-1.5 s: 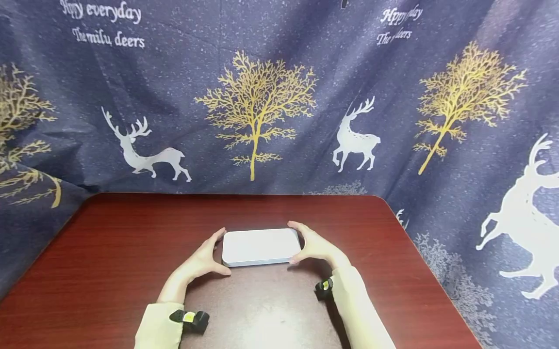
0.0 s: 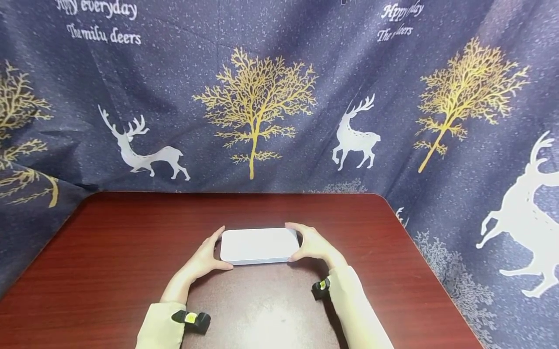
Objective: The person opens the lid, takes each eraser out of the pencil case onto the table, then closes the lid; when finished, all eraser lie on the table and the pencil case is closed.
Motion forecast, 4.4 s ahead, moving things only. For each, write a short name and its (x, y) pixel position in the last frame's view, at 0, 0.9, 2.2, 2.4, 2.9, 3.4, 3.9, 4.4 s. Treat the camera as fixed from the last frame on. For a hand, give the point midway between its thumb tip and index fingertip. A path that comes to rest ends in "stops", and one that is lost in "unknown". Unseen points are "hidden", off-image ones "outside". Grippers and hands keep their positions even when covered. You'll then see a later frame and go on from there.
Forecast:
white pencil case lid: (259, 243) (259, 242) (259, 235) (258, 231) (258, 224) (259, 217) stops
right hand: (286, 244) (289, 242) (293, 237) (293, 233) (292, 224) (292, 213) (291, 219) (291, 220)

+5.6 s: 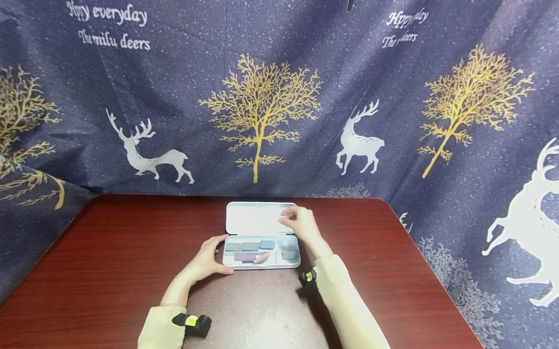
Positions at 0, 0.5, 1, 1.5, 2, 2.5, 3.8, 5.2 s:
gray rectangular eraser: (233, 246) (233, 246) (233, 246) (233, 246) (233, 246) (232, 246) (232, 245) (300, 236)
right hand: (279, 219) (249, 230) (233, 244) (231, 246) (230, 247) (230, 246) (231, 244) (299, 236)

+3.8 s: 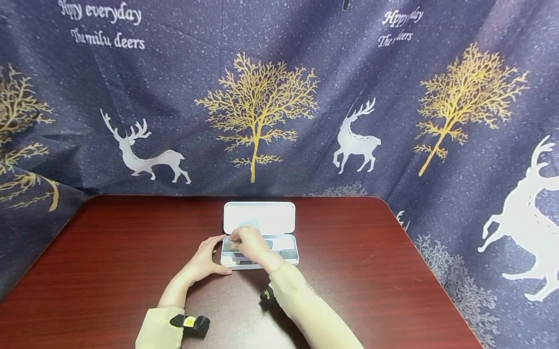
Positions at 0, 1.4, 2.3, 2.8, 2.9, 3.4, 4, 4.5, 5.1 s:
gray rectangular eraser: (230, 245) (298, 236) (304, 242) stops
right hand: (229, 244) (297, 235) (304, 240) (302, 240) (302, 239) (302, 237) (272, 233) (250, 243) (244, 248)

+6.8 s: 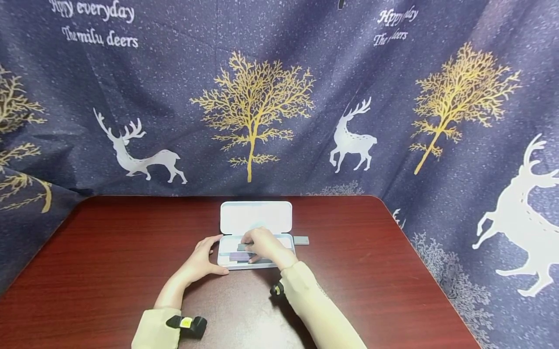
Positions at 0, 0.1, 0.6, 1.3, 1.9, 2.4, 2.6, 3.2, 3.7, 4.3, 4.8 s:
gray rectangular eraser: (244, 247) (244, 247) (244, 246) (285, 232) (319, 238) stops
right hand: (242, 249) (242, 249) (242, 248) (283, 232) (317, 237) (315, 239) (314, 238) (314, 238) (311, 234) (283, 233) (265, 239)

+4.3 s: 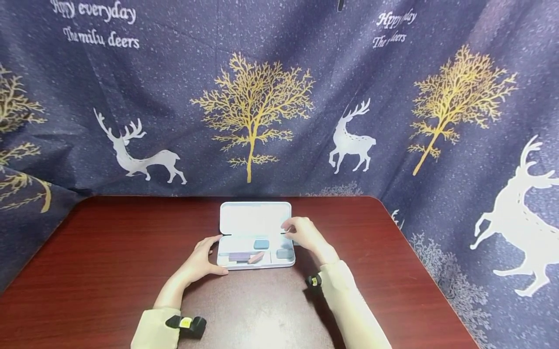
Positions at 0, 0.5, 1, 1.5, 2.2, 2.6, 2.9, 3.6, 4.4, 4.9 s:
blue eraser: (261, 244) (261, 244) (261, 244) (261, 244) (259, 246) (259, 245) (260, 245) (260, 245) (305, 235) (329, 238)
right hand: (283, 233) (264, 240) (260, 244) (259, 246) (259, 246) (259, 245) (259, 245) (261, 244) (305, 235) (330, 238)

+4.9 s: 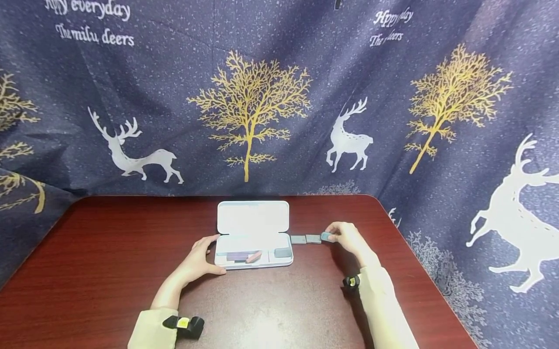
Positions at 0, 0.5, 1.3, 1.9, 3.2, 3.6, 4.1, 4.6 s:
right hand: (327, 237) (327, 239) (326, 238) (325, 237) (276, 232) (261, 242) (248, 254) (248, 257)

